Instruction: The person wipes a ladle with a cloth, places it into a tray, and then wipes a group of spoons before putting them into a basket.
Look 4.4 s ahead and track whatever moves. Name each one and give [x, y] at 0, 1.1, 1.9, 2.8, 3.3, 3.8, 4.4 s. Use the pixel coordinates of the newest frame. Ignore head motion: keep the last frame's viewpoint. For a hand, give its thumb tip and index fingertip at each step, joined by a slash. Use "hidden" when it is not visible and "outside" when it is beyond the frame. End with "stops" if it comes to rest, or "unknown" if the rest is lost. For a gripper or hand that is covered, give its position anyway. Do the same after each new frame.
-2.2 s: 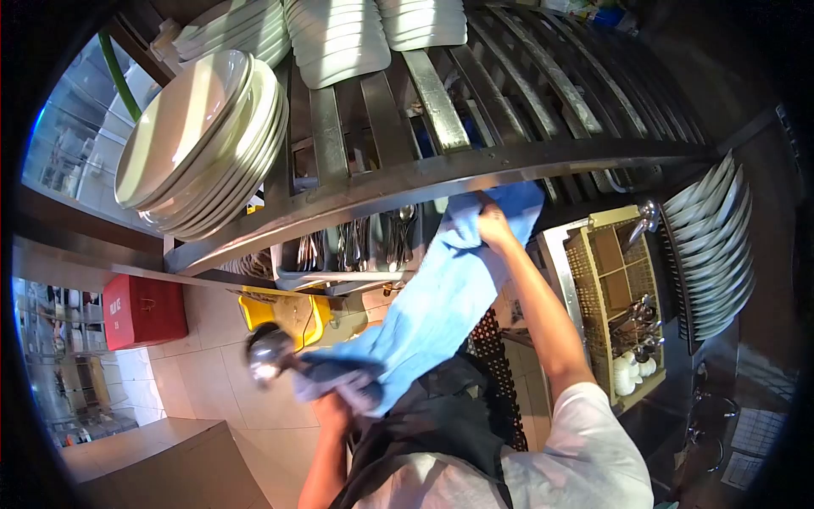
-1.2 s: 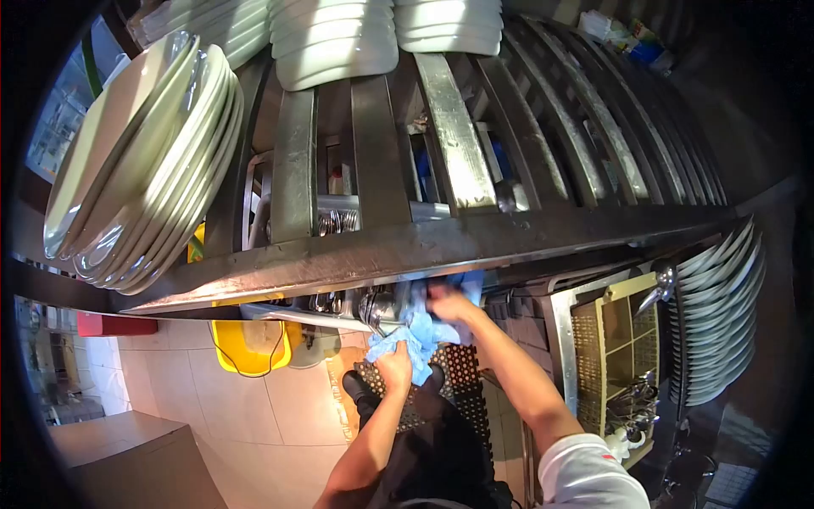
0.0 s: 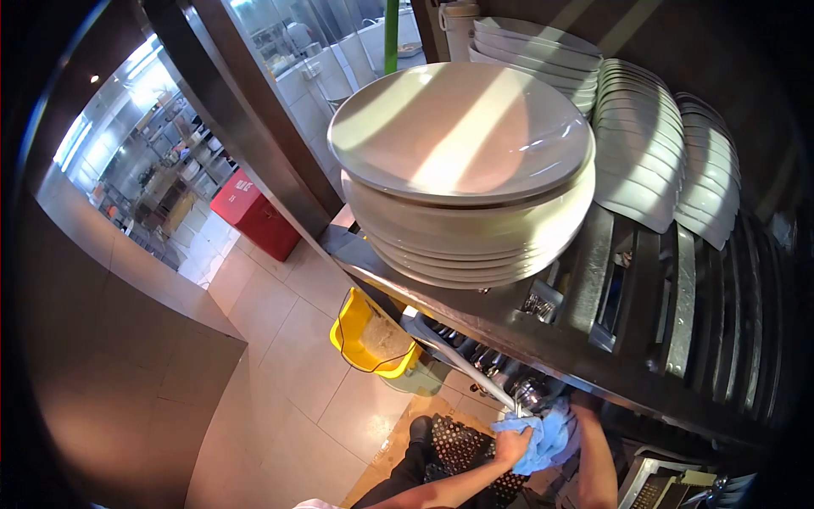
blue cloth: [544, 436] [559, 443] [475, 476] [519, 463] [492, 486] [549, 458] [483, 487]
bunch of steel ladles: [528, 394] [520, 401] [396, 396] [494, 410] [482, 447] [488, 457] [509, 500]
left hand: [533, 424]/[529, 422] [513, 428]/[505, 438] [384, 436]/[400, 430] [478, 443]/[464, 452] [440, 463]/[445, 455] [469, 486]/[478, 468] [452, 491]/[464, 479]
right hand: [577, 383]/[588, 368] [621, 431]/[618, 419] [604, 459]/[605, 440] [517, 440]/[535, 437] [510, 476]/[519, 461] [556, 432]/[575, 426] [523, 480]/[526, 463]

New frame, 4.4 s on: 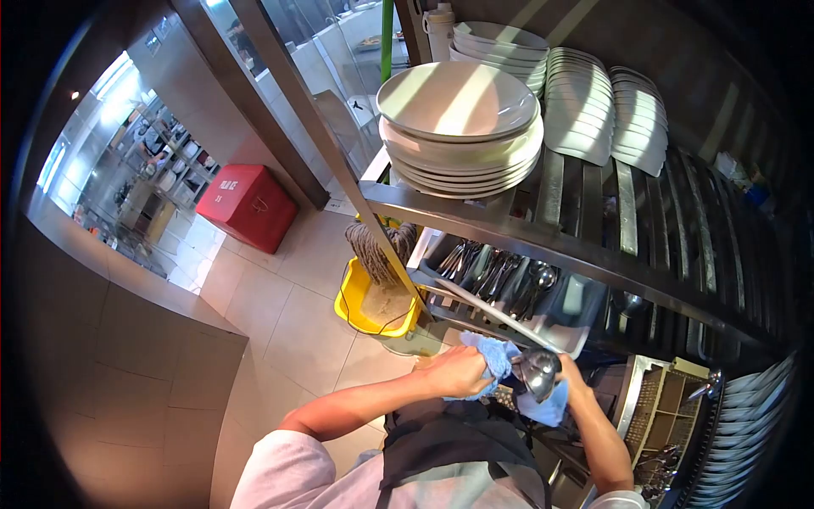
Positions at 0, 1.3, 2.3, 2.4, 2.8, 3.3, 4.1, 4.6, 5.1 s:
blue cloth: [509, 375] [510, 372] [513, 355] [520, 355] [504, 359] [534, 345] [519, 360] [525, 363] [551, 405]
bunch of steel ladles: [534, 372] [520, 336] [510, 312] [527, 328] [540, 340] [527, 306] [532, 315] [527, 324] [556, 376]
steel ladle: hidden [553, 344] [582, 295] [582, 295] [582, 295] [582, 295] [582, 295] hidden hidden
steel ladle: hidden hidden [548, 326] [562, 321] [568, 321] [578, 321] [572, 332] hidden hidden
left hand: [487, 374]/[494, 362] [511, 358]/[509, 368] [503, 339]/[492, 352] [516, 352]/[508, 362] [504, 340]/[509, 335] [523, 342]/[523, 345] [524, 346]/[526, 351] [508, 343]/[512, 350] [538, 379]/[532, 369]
right hand: [539, 370]/[537, 356] [525, 357]/[524, 355] [548, 345]/[547, 342] [563, 338]/[564, 333] [537, 363]/[531, 354] [572, 315]/[568, 309] [544, 344]/[541, 338] [565, 340]/[552, 340] [597, 399]/[600, 385]

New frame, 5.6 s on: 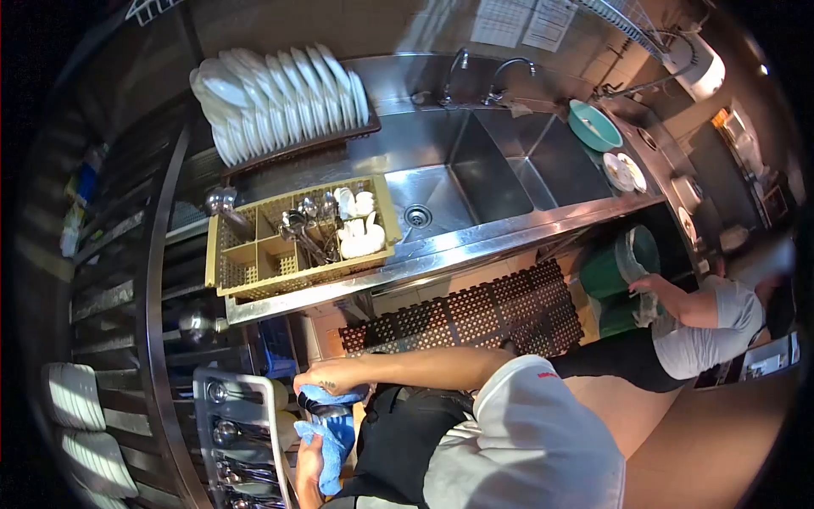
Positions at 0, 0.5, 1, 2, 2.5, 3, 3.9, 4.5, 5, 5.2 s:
blue cloth: [331, 430] [326, 410] [327, 405] [302, 386] [339, 428] [307, 405] [304, 417] [309, 438] [307, 450] [312, 463]
bunch of steel ladles: [318, 407] [301, 386] [268, 408] [286, 407] [323, 413] [281, 408] [290, 413] [268, 430] [278, 473] [270, 458]
steel ladle: hidden hidden hidden hidden hidden hidden hidden [273, 388] [234, 401] [220, 398]
left hand: [323, 431]/[325, 425] [320, 415]/[323, 416] [290, 422]/[289, 417] [296, 422]/[294, 420] [323, 435]/[315, 434] [294, 422]/[290, 417] [289, 436]/[279, 432] [286, 435]/[289, 430] [287, 481]/[292, 467] [284, 466]/[298, 460]
right hand: [329, 387]/[305, 388] [327, 358]/[311, 353] [336, 357]/[300, 348] [303, 357]/[294, 338] [349, 392]/[336, 394] [299, 371]/[286, 365] [308, 382]/[288, 380] [289, 418]/[287, 421] [261, 425]/[261, 430] [275, 442]/[259, 447]

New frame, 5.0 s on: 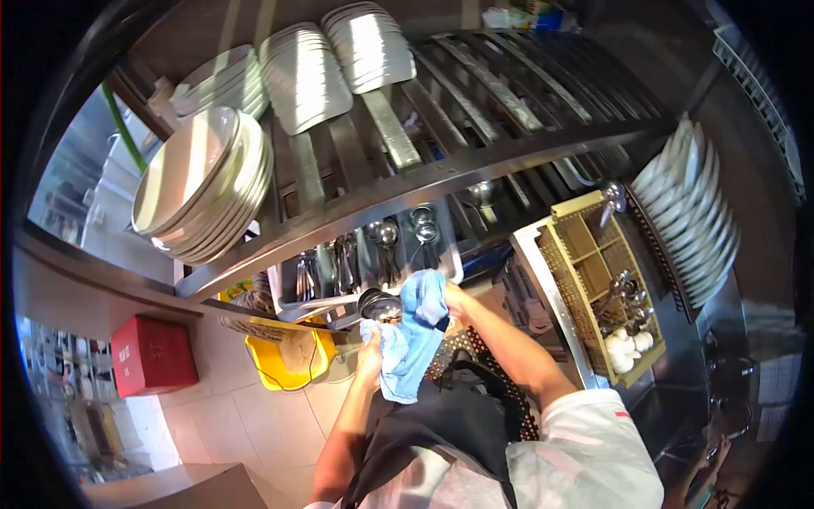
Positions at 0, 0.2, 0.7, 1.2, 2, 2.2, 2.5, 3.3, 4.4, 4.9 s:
blue cloth: [411, 333] [404, 344] [448, 328] [447, 329] [451, 315] [458, 319] [441, 315] [426, 310] [416, 328] [414, 321]
bunch of steel ladles: [379, 307] [394, 297] [432, 295] [452, 299] [441, 291] [453, 286] [445, 275] [445, 328] [392, 298] [420, 281]
steel ladle: hidden hidden [476, 286] [479, 281] [484, 273] [492, 257] [481, 262] hidden [429, 249] [424, 223]
left hand: [376, 319]/[387, 319] [393, 315]/[399, 326] [429, 314]/[425, 313] [438, 318]/[430, 320] [437, 315]/[432, 317] [448, 314]/[452, 309] [441, 301]/[442, 301] [401, 330]/[392, 325] [386, 316]/[402, 317] [411, 305]/[415, 308]
right hand: [422, 278]/[414, 278] [420, 304]/[409, 286] [484, 293]/[486, 278] [491, 290]/[492, 275] [499, 268]/[492, 258] [494, 258]/[496, 244] [473, 288]/[468, 279] [464, 310]/[452, 294] [432, 273]/[427, 274] [437, 288]/[436, 271]

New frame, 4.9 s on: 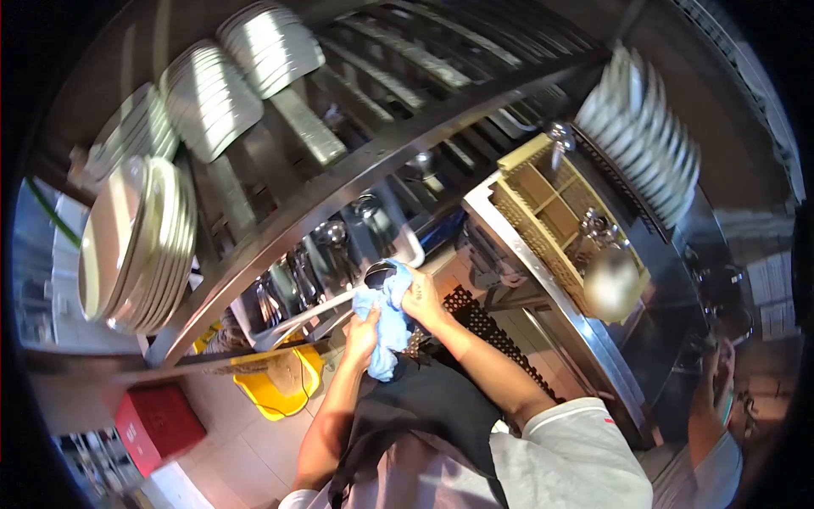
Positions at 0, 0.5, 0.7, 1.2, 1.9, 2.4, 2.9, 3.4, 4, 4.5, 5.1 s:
blue cloth: [387, 318] [397, 319] [398, 301] [397, 325] [388, 327] [389, 327] [396, 304] [398, 297] [394, 338] [370, 368] [385, 488]
bunch of steel ladles: [380, 275] [378, 268] [380, 272] [395, 289] [376, 287] [390, 311] [380, 279] [383, 278] [368, 317] hidden hidden
steel ladle: hidden hidden hidden hidden hidden hidden [422, 254] [426, 248] [390, 274] hidden hidden
left hand: [378, 302]/[383, 303] [383, 291]/[390, 293] [382, 297]/[383, 297] [396, 317]/[395, 313] [375, 317]/[367, 318] [366, 329]/[361, 322] [384, 310]/[384, 308] [391, 305]/[391, 304] [374, 337]/[384, 351] [363, 362]/[363, 379] outside
right hand: [400, 278]/[394, 260] [421, 287]/[413, 258] [419, 258]/[417, 238] [403, 290]/[395, 267] [417, 276]/[409, 265] [422, 284]/[397, 260] [427, 245]/[425, 238] [430, 241]/[423, 237] [395, 298]/[391, 298] [360, 340]/[342, 338] [369, 461]/[361, 466]

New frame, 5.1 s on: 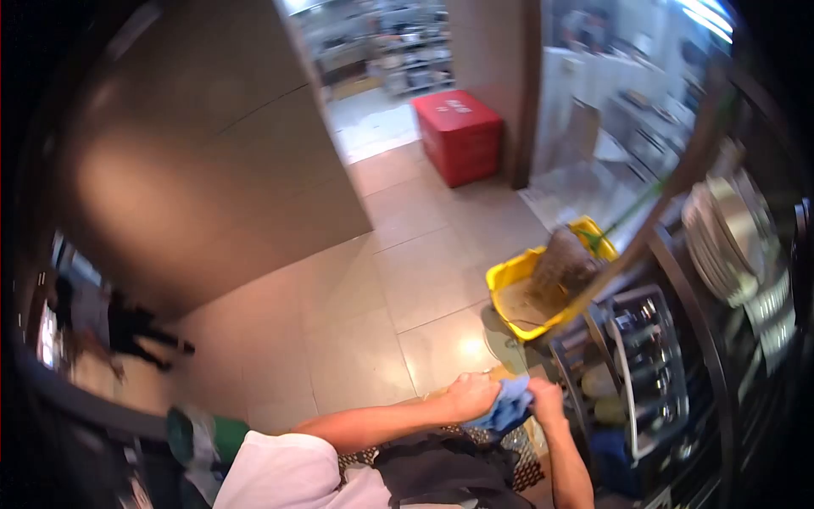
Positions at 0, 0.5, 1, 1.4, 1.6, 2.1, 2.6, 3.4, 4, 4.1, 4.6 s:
blue cloth: [506, 405] [396, 339] [413, 351] [409, 378] [383, 427] [357, 362] [346, 363] [361, 349] [351, 329] [343, 309] [364, 321]
bunch of steel ladles: hidden hidden [423, 321] [318, 314] [233, 352] [305, 336] [358, 340] [275, 351] hidden hidden hidden
left hand: [488, 393]/[484, 391] [393, 346]/[408, 350] [395, 366]/[385, 372] [317, 361]/[326, 358] [254, 391]/[260, 384] [291, 385]/[299, 386] [322, 374]/[317, 381] [288, 396]/[299, 407] [343, 350]/[341, 357] [344, 338]/[347, 348] [347, 344]/[341, 348]
right hand: [529, 394]/[527, 386] [406, 284]/[404, 269] [432, 310]/[425, 298] [486, 323]/[480, 328] [477, 354]/[472, 361] [397, 312]/[396, 318] [377, 273]/[359, 288] [400, 291]/[391, 293] [365, 297]/[352, 297] [362, 276]/[350, 269] [381, 288]/[378, 287]

